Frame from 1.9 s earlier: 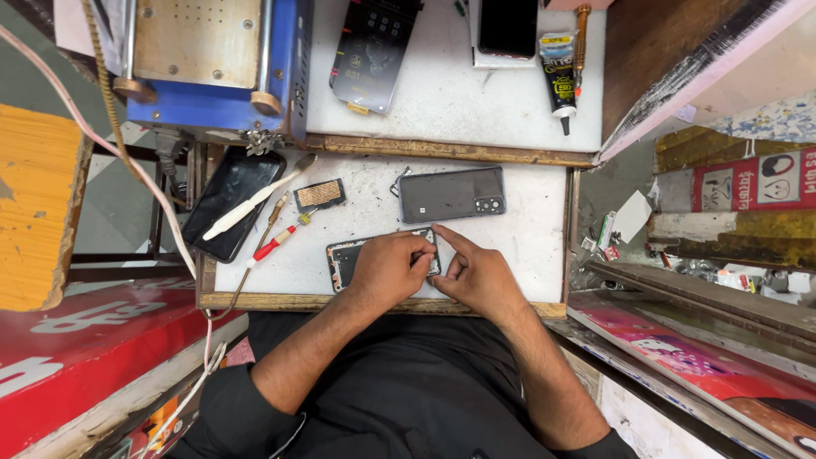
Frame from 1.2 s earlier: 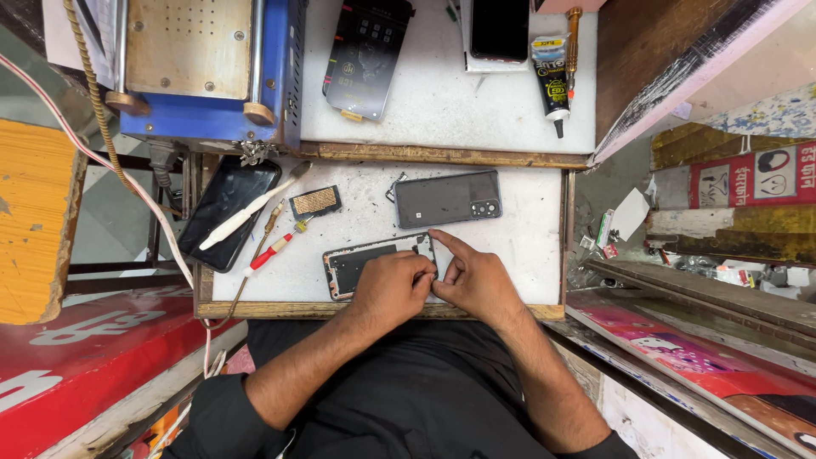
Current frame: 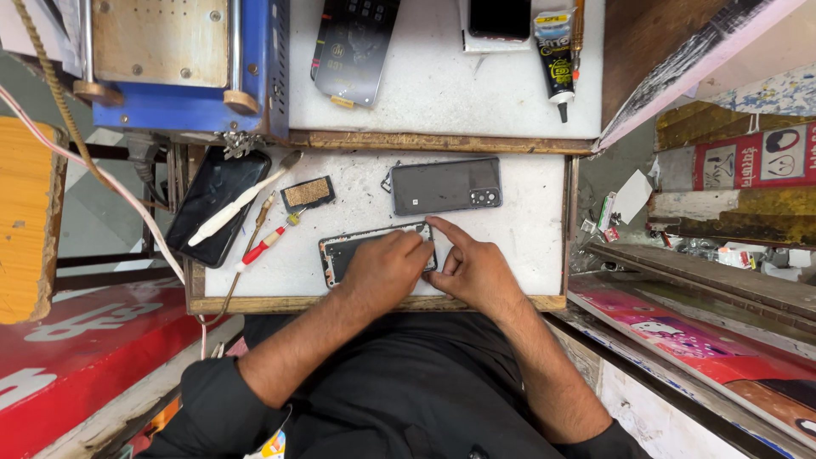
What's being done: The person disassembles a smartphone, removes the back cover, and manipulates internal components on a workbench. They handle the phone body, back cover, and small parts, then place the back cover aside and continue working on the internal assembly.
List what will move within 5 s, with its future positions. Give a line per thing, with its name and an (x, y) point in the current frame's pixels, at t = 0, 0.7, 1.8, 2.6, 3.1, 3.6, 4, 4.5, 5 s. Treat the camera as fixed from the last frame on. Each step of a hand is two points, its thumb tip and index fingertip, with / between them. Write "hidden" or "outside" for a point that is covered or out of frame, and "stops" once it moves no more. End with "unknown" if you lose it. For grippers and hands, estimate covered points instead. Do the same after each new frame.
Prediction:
left hand: (419, 263)/(426, 249) (421, 234)/(422, 224) (417, 248)/(417, 238) (419, 245)/(419, 236) (424, 268)/(428, 259) (425, 269)/(429, 261) (428, 269)/(427, 267) (425, 258)/(427, 251) (371, 263)/(372, 257)
right hand: (432, 279)/(431, 218) (428, 280)/(435, 219) (434, 282)/(434, 246) (438, 280)/(451, 274) (435, 279)/(435, 236) (435, 278)/(436, 239) (436, 279)/(436, 238) (439, 275)/(437, 266) (448, 272)/(444, 271)

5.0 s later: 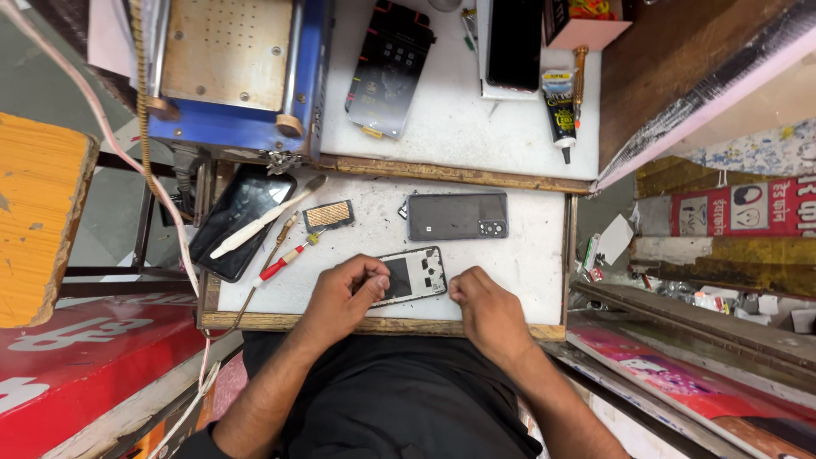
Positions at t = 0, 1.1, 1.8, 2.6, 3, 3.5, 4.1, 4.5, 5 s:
left hand: (389, 281)/(390, 276) (326, 281)/(333, 274) (314, 275)/(317, 278) (382, 289)/(379, 282) (431, 281)/(429, 273) (433, 281)/(432, 274) (431, 273)/(423, 274) (414, 268)/(407, 272) (345, 248)/(340, 255)
right hand: (460, 294)/(456, 292) (451, 289)/(450, 280) (420, 309)/(435, 269) (427, 324)/(435, 283) (429, 326)/(433, 303) (425, 325)/(431, 308) (426, 323)/(431, 311) (428, 322)/(428, 306) (431, 319)/(428, 305)

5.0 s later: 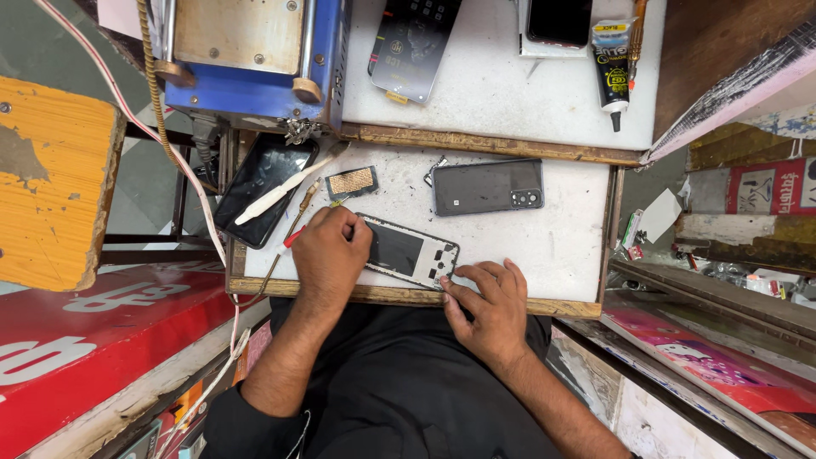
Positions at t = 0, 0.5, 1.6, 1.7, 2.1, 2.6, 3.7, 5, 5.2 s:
left hand: (359, 221)/(355, 228) (401, 263)/(397, 254) (403, 280)/(400, 274) (403, 281)/(400, 275) (402, 281)/(400, 275) (403, 283)/(400, 277) (403, 283)/(401, 277) (407, 278)/(406, 274) (408, 277)/(407, 272)
right hand: (447, 296)/(445, 282) (454, 277)/(455, 259) (415, 236)/(440, 239) (393, 229)/(418, 231) (422, 240)/(450, 240) (375, 225)/(402, 228) (443, 243)/(452, 235) (451, 256)/(461, 243) (453, 258)/(456, 242)

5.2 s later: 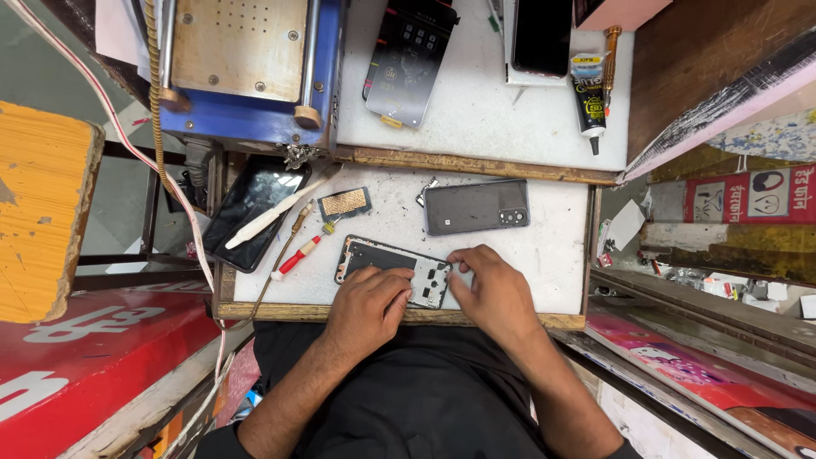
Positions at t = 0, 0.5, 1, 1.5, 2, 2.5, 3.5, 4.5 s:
left hand: (407, 293)/(406, 288) (407, 291)/(406, 284) (416, 288)/(416, 279) (444, 273)/(443, 264) stops
right hand: (451, 273)/(453, 258) (450, 267)/(451, 258) (457, 269)/(451, 257) (440, 311)/(461, 251) stops

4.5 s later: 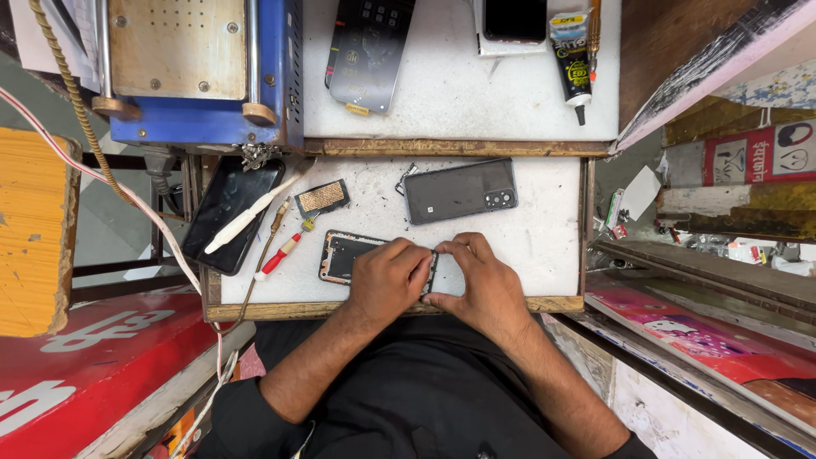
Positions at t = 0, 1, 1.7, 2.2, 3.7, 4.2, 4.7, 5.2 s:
left hand: (428, 260)/(425, 256) (430, 260)/(425, 259) (405, 258)/(405, 252) (281, 278)/(275, 272) (397, 253)/(390, 251) (332, 237)/(325, 236) (349, 244)/(343, 238) (353, 246)/(345, 239)
right hand: (428, 305)/(442, 248) (428, 304)/(442, 247) (429, 281)/(437, 249) (441, 258)/(439, 244) (421, 305)/(440, 249) stops

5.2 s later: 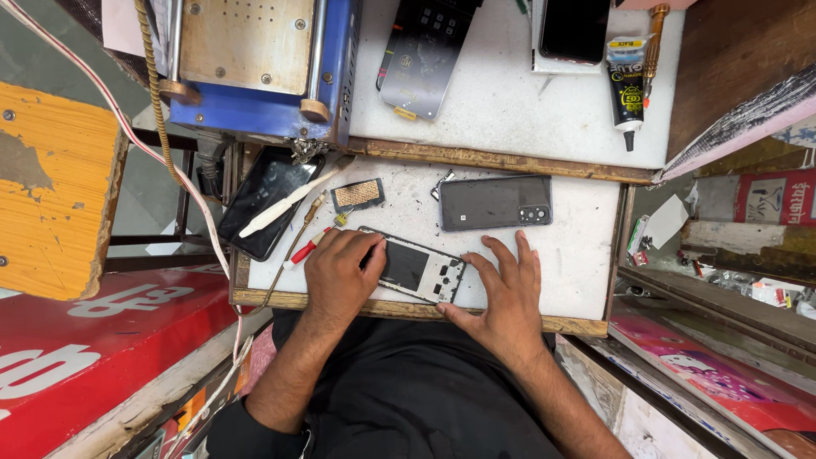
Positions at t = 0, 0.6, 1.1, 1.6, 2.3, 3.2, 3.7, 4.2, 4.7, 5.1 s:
left hand: (382, 244)/(375, 237) (369, 237)/(363, 236) (368, 236)/(363, 235) (373, 238)/(368, 239) (365, 235)/(361, 235) (403, 301)/(400, 293) stops
right hand: (443, 311)/(468, 257) (442, 311)/(468, 258) (443, 311)/(468, 259) (443, 311)/(468, 259) (443, 310)/(468, 258) (359, 228)/(374, 216) (348, 224)/(364, 218) (363, 235)/(364, 226) (397, 193)/(400, 186) (384, 239)/(395, 226)

